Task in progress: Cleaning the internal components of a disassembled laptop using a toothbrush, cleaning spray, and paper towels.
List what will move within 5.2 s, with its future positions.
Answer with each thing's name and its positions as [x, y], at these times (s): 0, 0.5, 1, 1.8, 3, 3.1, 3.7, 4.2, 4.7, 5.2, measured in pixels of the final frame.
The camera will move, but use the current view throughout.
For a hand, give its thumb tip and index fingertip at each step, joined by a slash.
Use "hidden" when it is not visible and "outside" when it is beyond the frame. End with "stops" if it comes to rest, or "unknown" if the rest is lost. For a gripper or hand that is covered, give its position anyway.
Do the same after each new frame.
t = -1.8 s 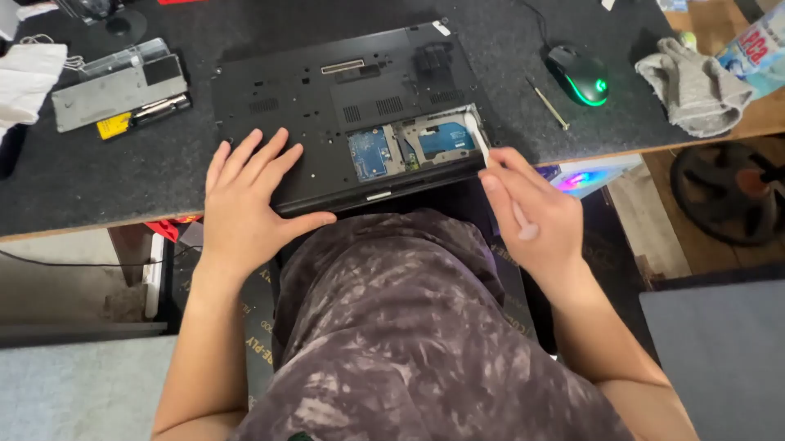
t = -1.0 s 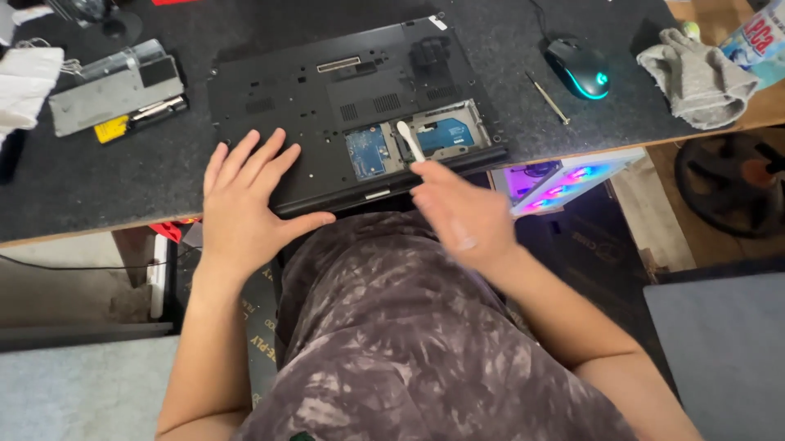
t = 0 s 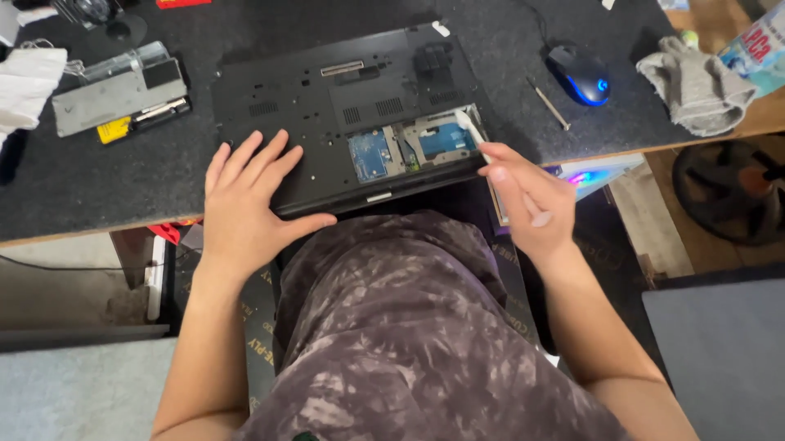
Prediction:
white and pink toothbrush: [500, 168] [481, 177] [518, 154] [517, 139] [522, 157] [511, 164] [490, 187] [508, 203] [500, 192] [501, 182]
left hand: [333, 218]/[296, 151] [307, 187]/[282, 146] [247, 129]/[245, 132] [250, 130]/[249, 131] [251, 134]/[249, 133] [260, 137]/[253, 129] [325, 189]/[281, 136] [339, 189]/[288, 142] stops
right hand: [498, 172]/[485, 174] [495, 175]/[477, 199] [526, 159]/[533, 149] [524, 149]/[529, 132] [524, 168]/[536, 154] [504, 165]/[518, 164] [484, 191]/[496, 207] [501, 192]/[512, 216] [494, 195]/[513, 213] [490, 179]/[510, 202]

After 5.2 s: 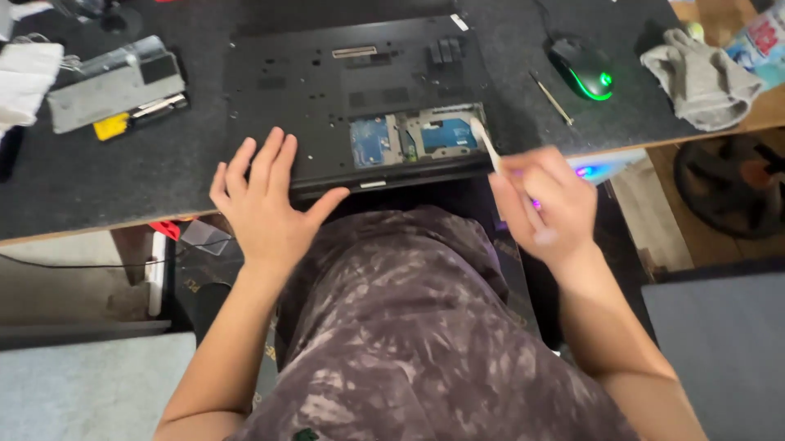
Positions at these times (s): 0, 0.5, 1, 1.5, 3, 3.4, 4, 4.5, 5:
white and pink toothbrush: [507, 179] [494, 179] [493, 179] [469, 159] [505, 149] [504, 137] [519, 151] [518, 112] [506, 118]
left hand: [346, 188]/[292, 139] [312, 180]/[284, 121] [311, 174]/[280, 122] stops
right hand: [496, 176]/[515, 199] [506, 193]/[507, 184] [507, 195]/[508, 183] [474, 174]/[477, 160] [510, 164]/[509, 154] [511, 146]/[509, 147] [525, 161]/[521, 158] [520, 109]/[518, 109] [507, 121]/[504, 119]

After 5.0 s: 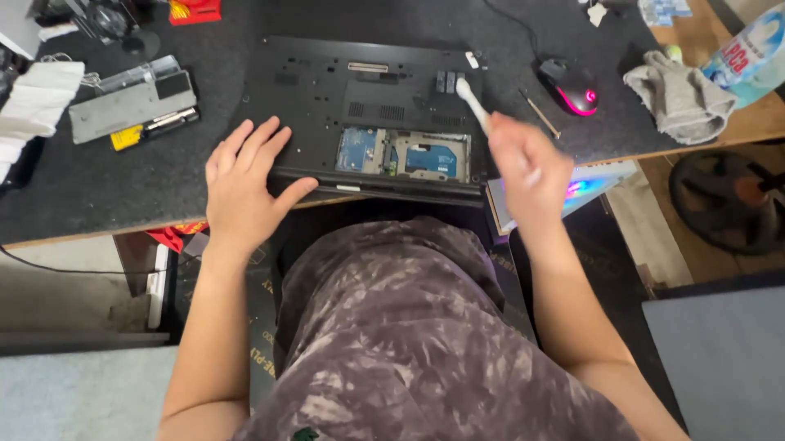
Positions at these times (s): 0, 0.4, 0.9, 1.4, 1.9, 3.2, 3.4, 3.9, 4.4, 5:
white and pink toothbrush: [494, 129] [470, 124] [439, 154] [459, 139] [481, 110] [366, 220] [378, 217] [375, 206] [379, 210] [385, 219]
left hand: [316, 182]/[287, 132] [317, 181]/[286, 131] [316, 182]/[286, 132] [317, 182]/[287, 132] [316, 181]/[287, 130] [375, 220]/[380, 219] [387, 214]/[394, 220] [397, 209]/[397, 196] [401, 219]/[399, 207] [417, 244]/[404, 225]
right hand: [495, 131]/[492, 129] [472, 127]/[468, 124] [431, 175]/[434, 151] [459, 153]/[461, 133] [486, 111]/[482, 96] [502, 132]/[529, 80] [534, 84]/[564, 36] [560, 79]/[563, 60] [561, 79]/[563, 60] [540, 83]/[556, 56]

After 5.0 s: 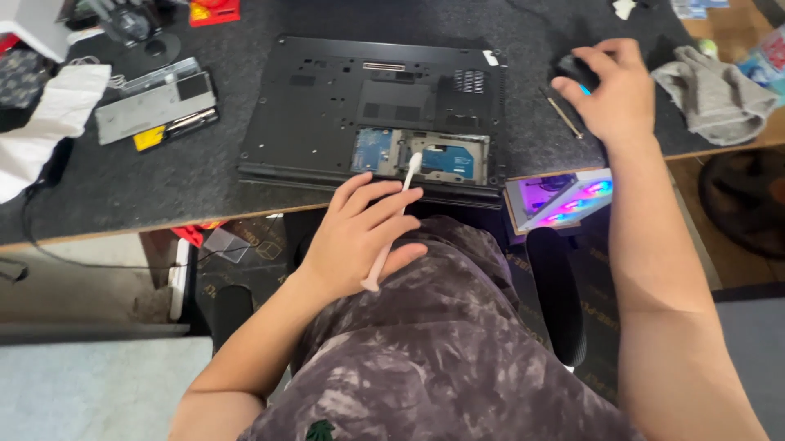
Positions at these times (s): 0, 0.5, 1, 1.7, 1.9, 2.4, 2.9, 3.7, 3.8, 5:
white and pink toothbrush: [395, 222] [390, 217] [394, 220] [399, 199] [398, 215] [395, 201] [404, 221] [410, 231] [403, 223] [393, 206]
left hand: [427, 248]/[415, 228] [418, 237]/[409, 224] [422, 254]/[411, 230] [406, 209]/[407, 205] [403, 228]/[405, 224] [396, 210]/[396, 213] [419, 236]/[415, 236] [397, 242]/[413, 263] [400, 231]/[409, 248] [396, 210]/[402, 229]
right hand: [559, 81]/[576, 52] [553, 87]/[560, 65] [561, 80]/[572, 54] [562, 81]/[574, 55] [562, 82]/[573, 57] [574, 79]/[586, 53] [566, 82]/[579, 55] [558, 90]/[567, 57] [558, 90]/[567, 58] [568, 83]/[581, 50]

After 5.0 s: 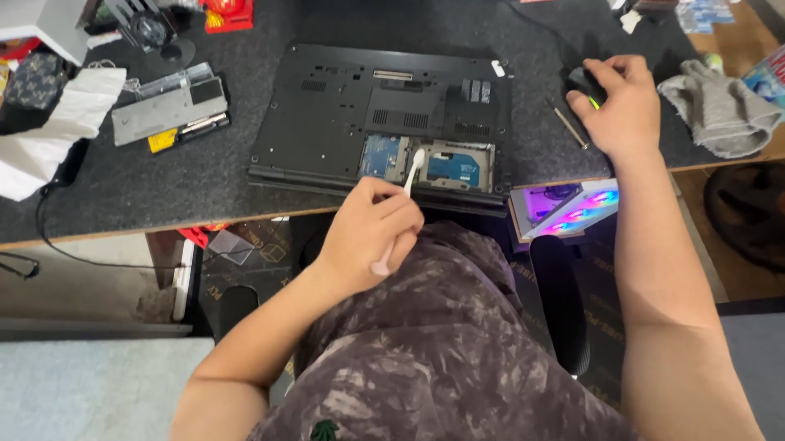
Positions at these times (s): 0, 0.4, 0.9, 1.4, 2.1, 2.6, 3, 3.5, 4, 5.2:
white and pink toothbrush: [401, 211] [407, 217] [401, 226] [411, 204] [404, 217] [407, 207] [427, 201] [495, 158] [483, 155] [526, 159]
left hand: [405, 215]/[410, 234] [405, 231]/[413, 244] [411, 242]/[409, 249] [413, 210]/[417, 226] [398, 228]/[405, 242] [410, 216]/[416, 229] [446, 203]/[447, 184] [349, 173]/[330, 145] [322, 162]/[302, 145] [320, 162]/[301, 145]
right hand: [575, 94]/[588, 62] [575, 96]/[593, 70] [575, 95]/[594, 56] [574, 95]/[590, 60] [574, 93]/[589, 59] [568, 90]/[591, 54] [400, 289]/[406, 230] [506, 149]/[508, 156] [490, 155]/[488, 153] [542, 160]/[537, 152]

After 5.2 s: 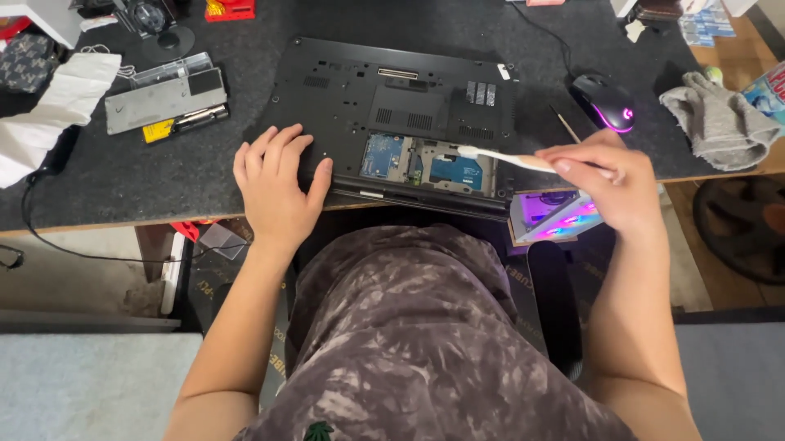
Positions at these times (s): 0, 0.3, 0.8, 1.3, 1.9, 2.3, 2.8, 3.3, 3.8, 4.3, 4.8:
white and pink toothbrush: [537, 163] [518, 164] [525, 163] [492, 162] [527, 162] [512, 161] [500, 164] [526, 161] [493, 163] [506, 182] [400, 196]
left hand: [329, 158]/[310, 141] [329, 158]/[311, 141] [326, 160]/[310, 140] [325, 160]/[311, 140] [329, 159]/[310, 141] [329, 159]/[310, 141] [328, 159]/[310, 142] [327, 160]/[311, 139] [330, 158]/[312, 140] [351, 181]/[340, 158] [434, 233]/[439, 186]
right hand: [553, 165]/[548, 157] [531, 173]/[528, 165] [542, 163]/[534, 159] [508, 170]/[500, 161] [542, 165]/[540, 155] [527, 168]/[525, 157] [513, 177]/[511, 163] [546, 169]/[536, 158] [508, 175]/[505, 163] [518, 188]/[518, 175] [474, 233]/[484, 208]

